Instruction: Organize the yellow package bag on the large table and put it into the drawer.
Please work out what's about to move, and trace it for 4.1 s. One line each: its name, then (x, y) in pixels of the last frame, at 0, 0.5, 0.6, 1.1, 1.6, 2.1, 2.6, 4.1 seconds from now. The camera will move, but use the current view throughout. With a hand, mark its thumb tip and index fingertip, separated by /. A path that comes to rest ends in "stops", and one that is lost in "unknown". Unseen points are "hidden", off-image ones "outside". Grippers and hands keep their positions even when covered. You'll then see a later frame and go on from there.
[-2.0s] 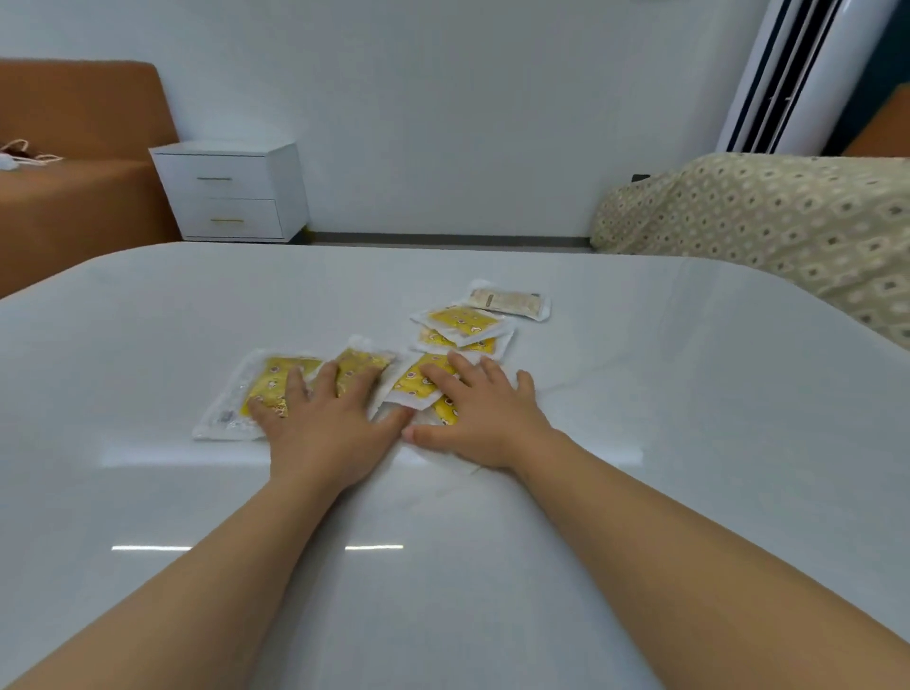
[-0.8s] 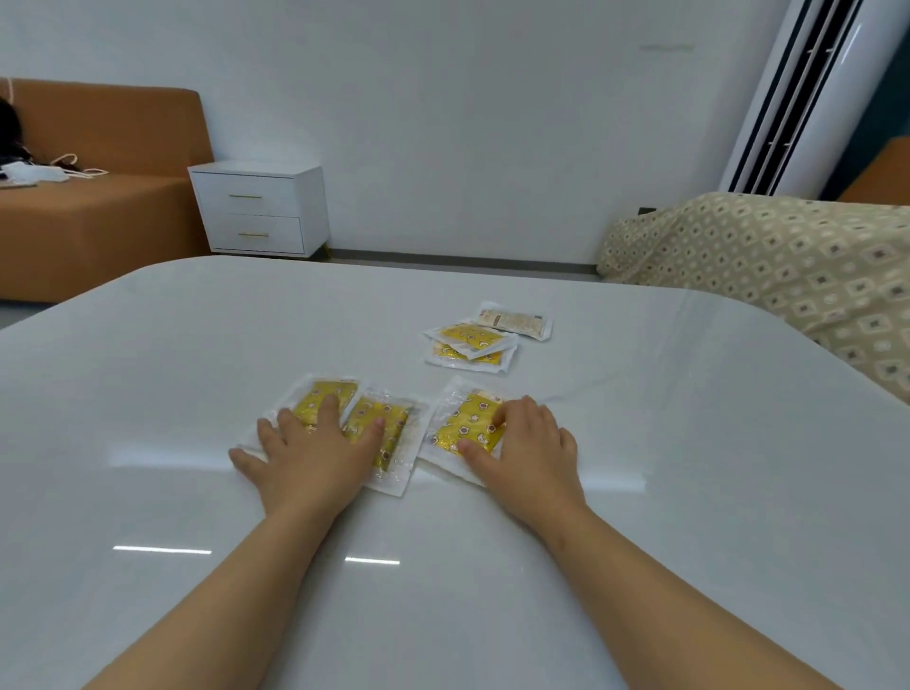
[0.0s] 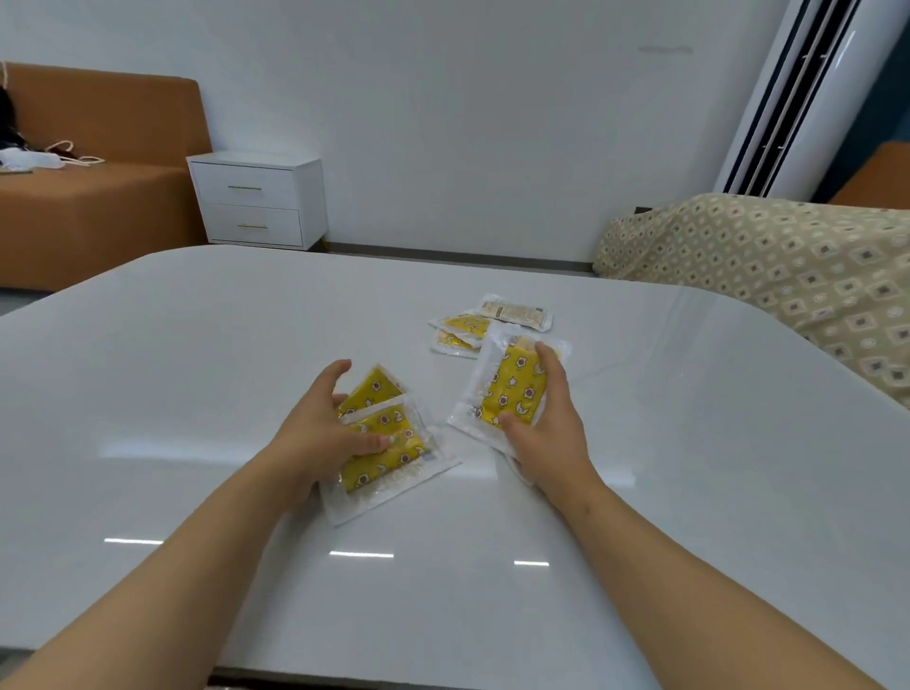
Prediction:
pair of yellow packets: (378, 440) (411, 505) (433, 563) hidden outside outside outside outside
pair of yellow packets: (512, 387) (592, 446) (609, 470) outside outside outside outside outside
left hand: (395, 442)/(362, 357) (412, 474)/(394, 441) (417, 508)/(396, 467) outside outside outside outside/(144, 685) outside/(349, 670)
right hand: (505, 415)/(528, 339) (570, 459)/(660, 395) (589, 493)/(677, 422) outside/(632, 662) outside outside outside outside

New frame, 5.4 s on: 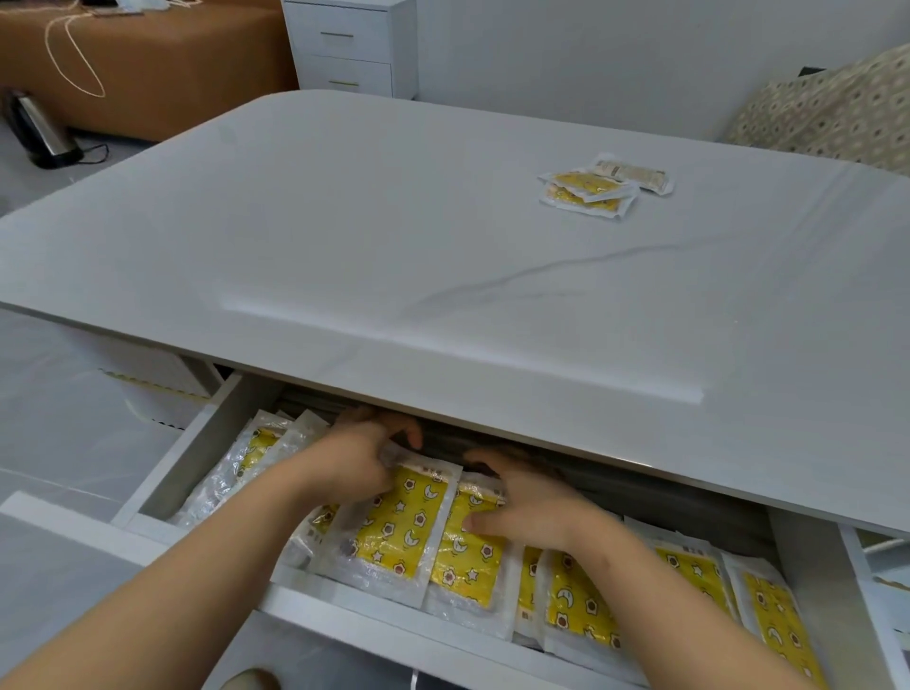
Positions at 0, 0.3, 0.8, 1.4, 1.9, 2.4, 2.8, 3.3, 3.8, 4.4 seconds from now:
yellow patterned packet: (587, 184) (587, 184) (587, 184) (587, 184) (602, 180) (574, 180) (534, 217) (515, 244) (492, 255) (483, 239)
yellow packet with beige back: (633, 175) (633, 175) (633, 175) (633, 175) (630, 163) (615, 169) (604, 212) (600, 242) (577, 245) (535, 268)
yellow patterned packet: (586, 202) (586, 202) (586, 202) (586, 202) (586, 202) (586, 202) (586, 202) (586, 202) (586, 202) (567, 202)
left hand: (398, 468)/(427, 440) (429, 509)/(415, 437) (406, 505)/(403, 425) (527, 268)/(537, 238) (585, 207)/(590, 189) (581, 183)/(577, 166) (530, 219)/(530, 221) (536, 274)/(501, 280) (505, 248)/(495, 206) (533, 230)/(504, 207)
right hand: (451, 515)/(456, 448) (441, 535)/(457, 480) (428, 498)/(458, 431) (581, 279)/(599, 247) (649, 185)/(648, 166) (629, 178)/(628, 166) (613, 218)/(624, 215) (601, 234)/(603, 239) (612, 214)/(605, 216) (567, 216)/(574, 187)

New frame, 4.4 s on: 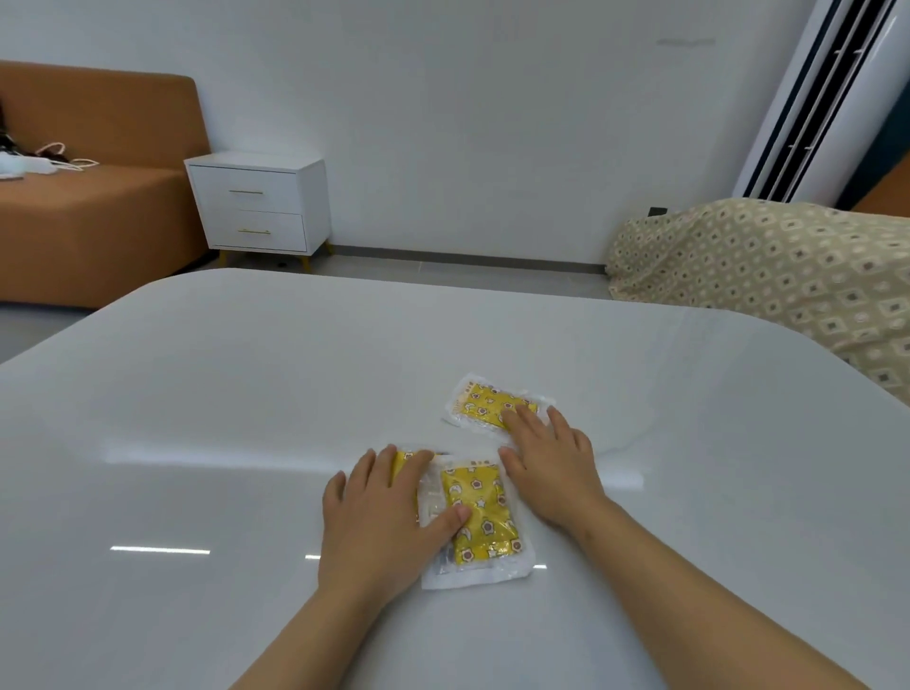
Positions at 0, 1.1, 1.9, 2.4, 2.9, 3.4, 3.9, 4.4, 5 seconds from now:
yellow patterned packet: (411, 487) hidden (399, 586) (448, 687) outside hidden hidden hidden outside
yellow packet with beige back: (476, 518) (473, 534) (430, 609) outside outside hidden hidden hidden outside
yellow patterned packet: (496, 407) (522, 461) (473, 568) (527, 648) (581, 673) outside outside outside outside
left hand: (470, 498)/(431, 439) (444, 482)/(415, 441) (396, 560)/(383, 546) (433, 636)/(426, 647) (474, 637)/(477, 613) outside outside outside outside
right hand: (502, 436)/(502, 396) (518, 441)/(506, 465) (470, 534)/(474, 528) (526, 591)/(537, 592) (568, 616)/(581, 624) outside outside outside outside

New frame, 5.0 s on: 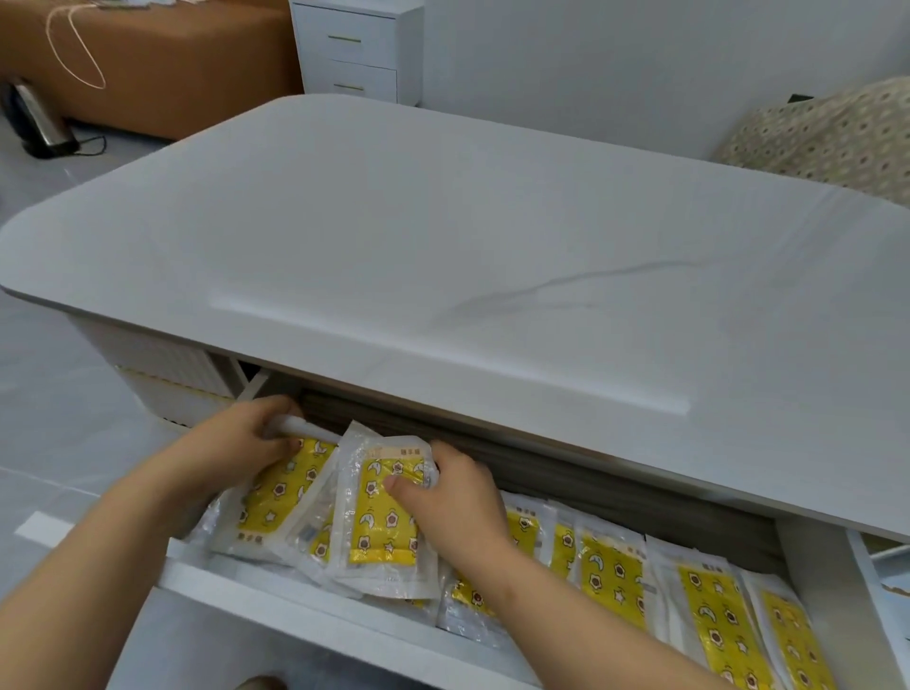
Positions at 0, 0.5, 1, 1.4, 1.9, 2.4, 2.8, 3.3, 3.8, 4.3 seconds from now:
yellow packet with beige back: (324, 524) (318, 532) (334, 541) (354, 529) (343, 541) (370, 539) (370, 539) (370, 539) hidden hidden
yellow patterned packet: (387, 512) (383, 521) (407, 533) (431, 539) (452, 563) (470, 561) (470, 561) (470, 561) (470, 561) hidden
white table drawer: (498, 558) (498, 558) (498, 558) (498, 558) (498, 558) (498, 558) (498, 558) (515, 549) (520, 516) (514, 491)
left hand: (298, 441)/(306, 429) (351, 436)/(356, 436) (367, 553)/(387, 442) (339, 538)/(368, 450) (380, 562)/(397, 452) (405, 510)/(401, 438) (473, 563)/(467, 537) outside/(520, 558) (535, 610)/(537, 405) (506, 527)/(522, 408)
right hand: (375, 470)/(394, 454) (392, 462)/(402, 472) (417, 476)/(415, 466) (445, 485)/(452, 477) (432, 565)/(439, 472) (423, 538)/(446, 456) (526, 591)/(530, 571) outside/(550, 609) (565, 603)/(604, 412) (569, 499)/(591, 404)

